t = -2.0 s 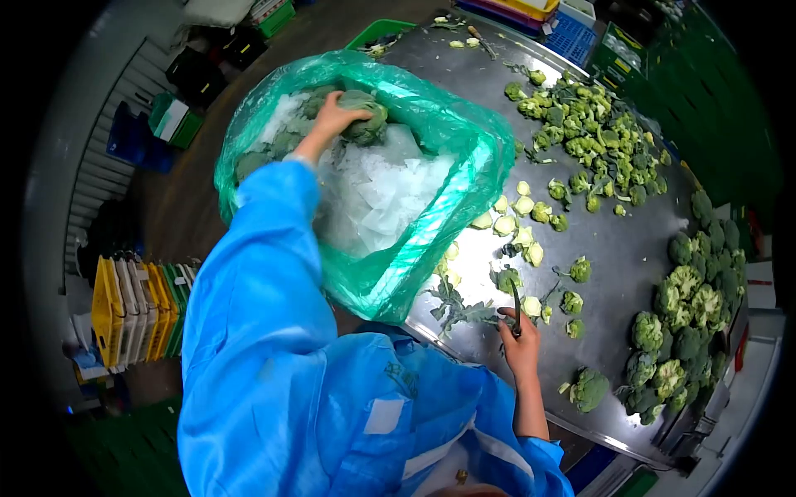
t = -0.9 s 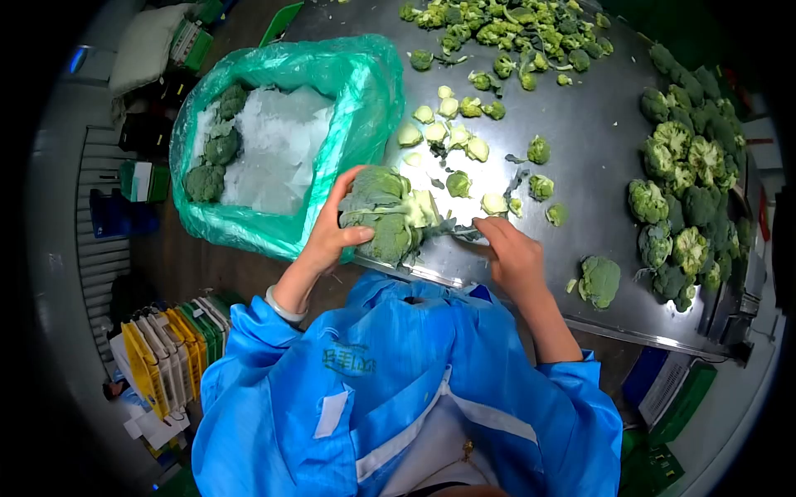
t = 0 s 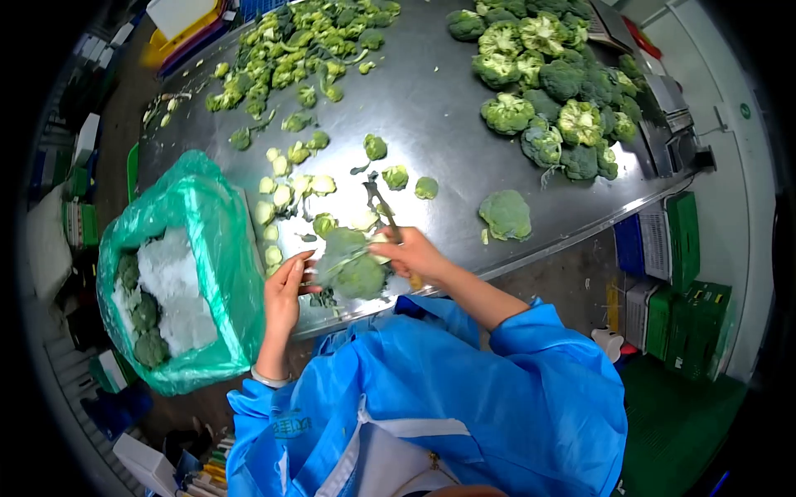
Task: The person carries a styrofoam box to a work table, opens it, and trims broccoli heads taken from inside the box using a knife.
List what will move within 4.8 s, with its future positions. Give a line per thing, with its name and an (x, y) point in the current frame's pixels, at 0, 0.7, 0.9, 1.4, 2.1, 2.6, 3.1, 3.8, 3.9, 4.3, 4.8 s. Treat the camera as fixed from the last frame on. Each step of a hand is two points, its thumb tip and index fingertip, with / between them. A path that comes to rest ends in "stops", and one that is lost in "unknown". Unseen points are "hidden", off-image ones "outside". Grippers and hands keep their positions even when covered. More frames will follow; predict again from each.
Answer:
curved knife: (391, 226) (491, 126) (362, 200) (298, 257) (170, 257) (229, 248) (308, 297) (321, 279) (305, 281) (305, 287) (301, 299)
broccoli head: (353, 262) (462, 64) hidden hidden hidden hidden hidden hidden hidden hidden hidden
broccoli head: (144, 311) (144, 311) (144, 311) (141, 308) (161, 291) (227, 307) (289, 310) (236, 300) (239, 300) (236, 309) (252, 321)
left hand: (307, 269)/(306, 251) (191, 298)/(191, 285) (158, 317)/(141, 311) (145, 321)/(124, 302) (138, 334)/(151, 298) (202, 328)/(192, 291) (263, 325)/(262, 287) (233, 325)/(200, 289) (237, 327)/(202, 286) (244, 344)/(196, 294) (264, 359)/(214, 309)
right hand: (372, 248)/(376, 249) (462, 87)/(465, 82) (347, 212)/(349, 204) (290, 273)/(290, 269) (171, 313)/(170, 269) (230, 291)/(243, 280) (336, 278)/(329, 275) (352, 272)/(340, 271) (338, 272)/(326, 272) (336, 270)/(322, 270) (331, 289)/(319, 290)

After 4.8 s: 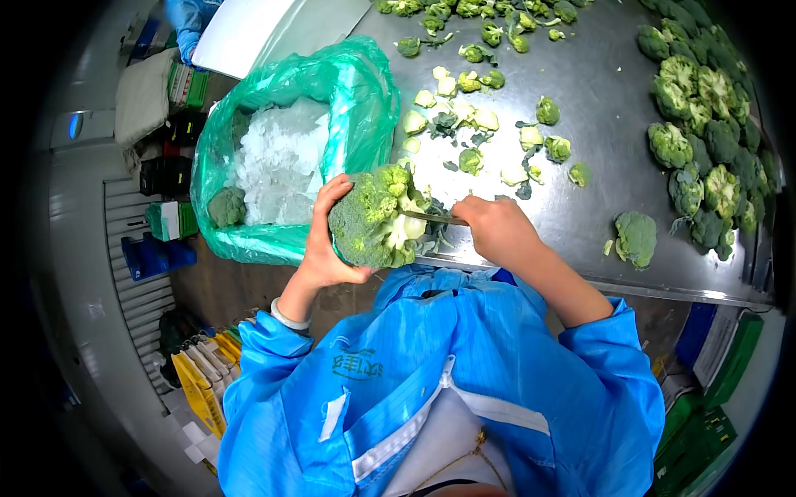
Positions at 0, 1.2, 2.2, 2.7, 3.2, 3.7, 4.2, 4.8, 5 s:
curved knife: (440, 219) (458, 215) (547, 181) (741, 168) (524, 172) (533, 171) (465, 163) (443, 171) (391, 198)
broccoli head: (378, 217) (412, 207) (518, 189) (757, 131) (752, 119) hidden hidden hidden hidden
broccoli head: (228, 206) (228, 206) (228, 206) (228, 206) (228, 206) (228, 206) (227, 209) (305, 183) (358, 201)
left hand: (372, 262)/(347, 186) (402, 241)/(388, 163) (445, 194)/(448, 165) (398, 199)/(405, 180) (247, 193)/(255, 183) (257, 193)/(253, 184) (226, 208)/(225, 188) (252, 191)/(279, 173) (303, 201)/(327, 185)
right hand: (477, 222)/(464, 217) (501, 218)/(489, 207) (537, 186)/(529, 188) (763, 149)/(757, 144) (507, 194)/(503, 187) (521, 191)/(518, 191) (456, 191)/(455, 186) (448, 174)/(429, 156) (422, 185)/(391, 163)

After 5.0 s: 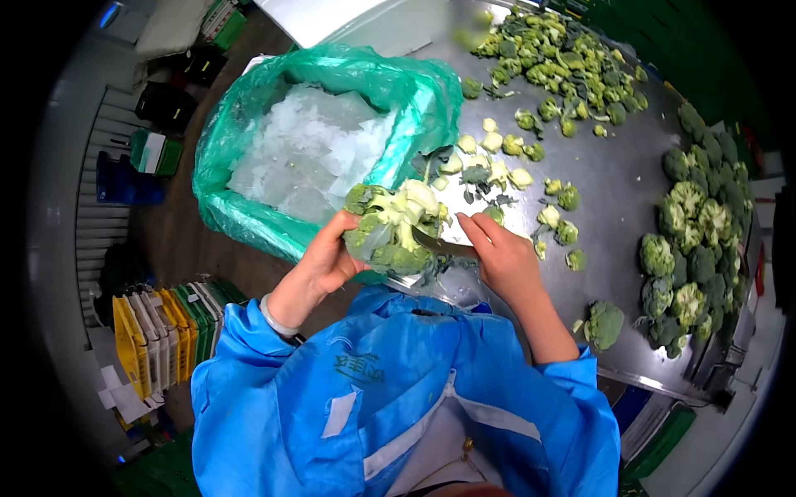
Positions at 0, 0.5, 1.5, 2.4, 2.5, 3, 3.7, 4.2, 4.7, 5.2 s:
curved knife: (448, 247) (464, 259) (650, 296) (524, 217) (507, 213) (480, 232) (517, 212) (454, 276) (460, 267) (451, 283)
broccoli head: (394, 229) (404, 263) (667, 254) hidden hidden hidden hidden hidden hidden hidden
broccoli head: hidden hidden hidden hidden (272, 87) (260, 85) (450, 243) (440, 283) (415, 253) (410, 249)
left hand: (358, 217)/(379, 206) (382, 267)/(376, 223) (452, 247)/(459, 218) (280, 105)/(288, 91) (282, 92)/(287, 86) (257, 107)/(250, 72) (402, 259)/(395, 194) (424, 277)/(418, 241) (401, 276)/(364, 227) (403, 268)/(369, 218)
right hand: (478, 245)/(463, 217) (489, 267)/(485, 255) (675, 262)/(667, 270) (502, 230)/(500, 225) (486, 233)/(484, 227) (463, 252)/(461, 247) (456, 237)/(477, 209) (493, 281)/(485, 260) (488, 279)/(479, 260) (483, 285)/(479, 265)

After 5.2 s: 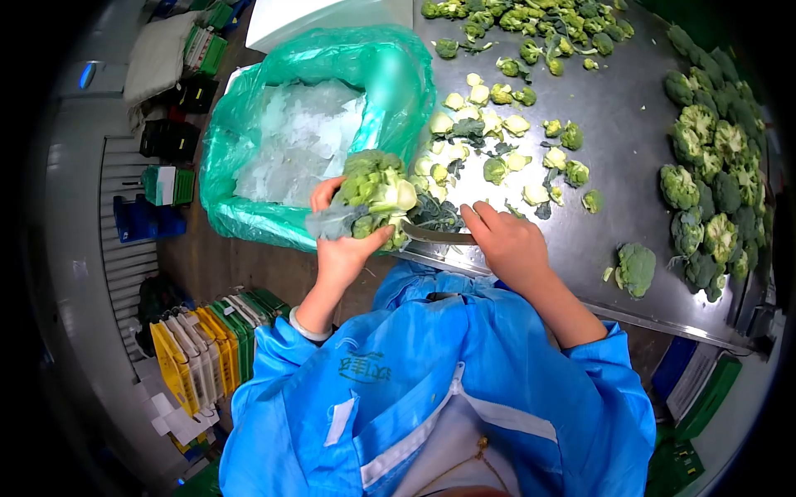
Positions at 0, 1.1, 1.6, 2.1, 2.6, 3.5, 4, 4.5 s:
curved knife: (444, 236) (486, 209) (595, 221) (680, 331) (603, 268) (305, 121) (302, 209) (431, 153)
broccoli head: (372, 199) (406, 209) (473, 206) (646, 277) (680, 238) (658, 229) stops
broccoli head: hidden hidden hidden hidden hidden (282, 110) (303, 105) (274, 93)
green plastic liner bag: (316, 137) (316, 137) (316, 137) (316, 137) (316, 137) (306, 150) (301, 151) (314, 140)
left hand: (390, 228)/(347, 185) (401, 219)/(378, 187) (504, 206)/(501, 175) (579, 248)/(590, 213) (318, 115)/(313, 95) (331, 181)/(341, 166) (313, 117)/(317, 93) (280, 99)/(263, 82)
right hand: (480, 233)/(470, 211) (498, 234)/(492, 209) (576, 239)/(578, 214) (687, 311)/(681, 318) (670, 256)/(683, 243) (296, 138)/(299, 124) (316, 198)/(305, 195) (411, 178)/(410, 168)

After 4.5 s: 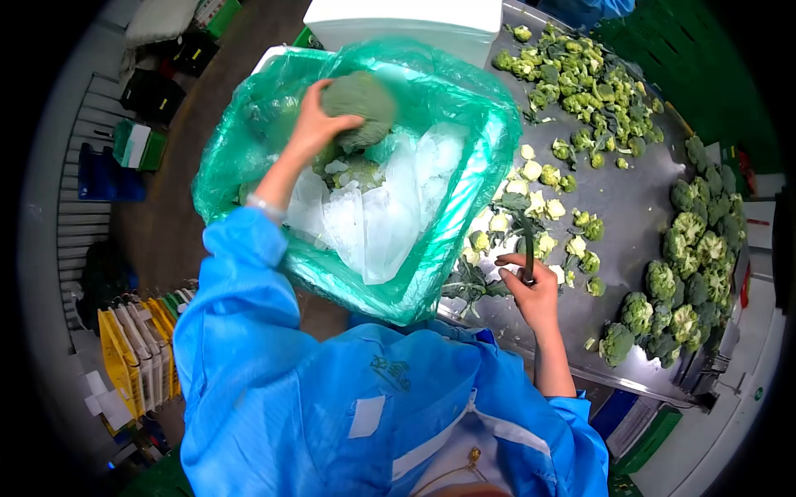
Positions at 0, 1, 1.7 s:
curved knife: (529, 255) (531, 300) (546, 309)
broccoli head: (358, 109) (530, 307) (560, 320)
left hand: (358, 117)/(332, 81) (504, 301)/(492, 268) (508, 333)/(525, 276)
right hand: (503, 271)/(503, 260) (553, 305)/(557, 286) (560, 319)/(559, 305)

